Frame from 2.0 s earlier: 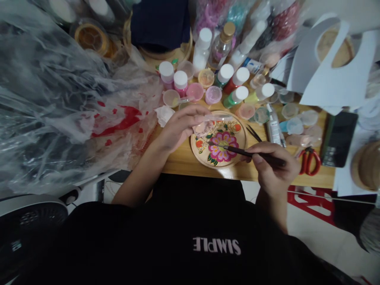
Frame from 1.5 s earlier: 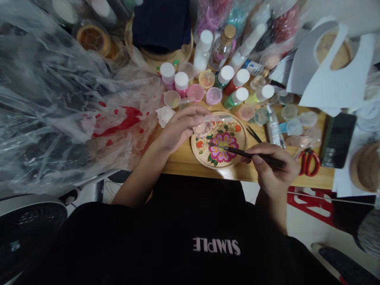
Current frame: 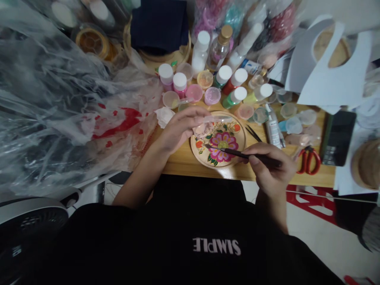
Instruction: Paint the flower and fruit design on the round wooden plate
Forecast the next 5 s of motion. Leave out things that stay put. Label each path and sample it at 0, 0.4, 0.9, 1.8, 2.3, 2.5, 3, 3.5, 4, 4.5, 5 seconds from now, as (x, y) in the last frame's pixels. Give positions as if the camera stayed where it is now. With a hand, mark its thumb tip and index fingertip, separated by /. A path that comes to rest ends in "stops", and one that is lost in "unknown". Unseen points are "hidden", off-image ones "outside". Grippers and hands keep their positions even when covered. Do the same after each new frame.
dark-handled painting spatula: (243, 155) (245, 157) (245, 157) (262, 150) (251, 142) (250, 141) (261, 153) (246, 156) (246, 156) (251, 155) (247, 155)
small clear cup of pale pink paint: (200, 128) (200, 129) (200, 129) (207, 128) (208, 127) (208, 126) (204, 127) stops
left hand: (206, 116)/(206, 120) (206, 119)/(206, 119) (207, 118)/(207, 119) (211, 123)/(208, 118) (210, 122)/(206, 118) stops
right hand: (247, 156)/(244, 154) (247, 157)/(244, 156) (247, 157)/(244, 155) (259, 148)/(257, 145) (255, 140)/(255, 139) (258, 139)/(255, 138) (270, 151)/(268, 151) (250, 154)/(249, 154) (250, 154)/(250, 153) (257, 154)/(258, 152) (251, 154)/(252, 153)

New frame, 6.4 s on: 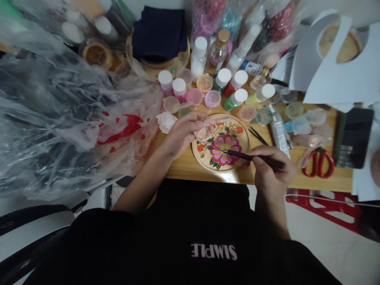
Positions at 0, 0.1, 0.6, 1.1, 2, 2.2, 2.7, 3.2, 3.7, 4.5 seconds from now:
dark-handled painting spatula: (247, 157) (247, 157) (253, 156) (261, 151) (253, 158) (247, 159) (248, 160) (248, 157) stops
right hand: (250, 156)/(250, 154) (251, 155)/(250, 155) (258, 155)/(257, 154) (274, 150)/(269, 148) (259, 160)/(258, 157) (251, 161)/(248, 159) (253, 161)/(250, 159) (253, 153)/(251, 154) stops

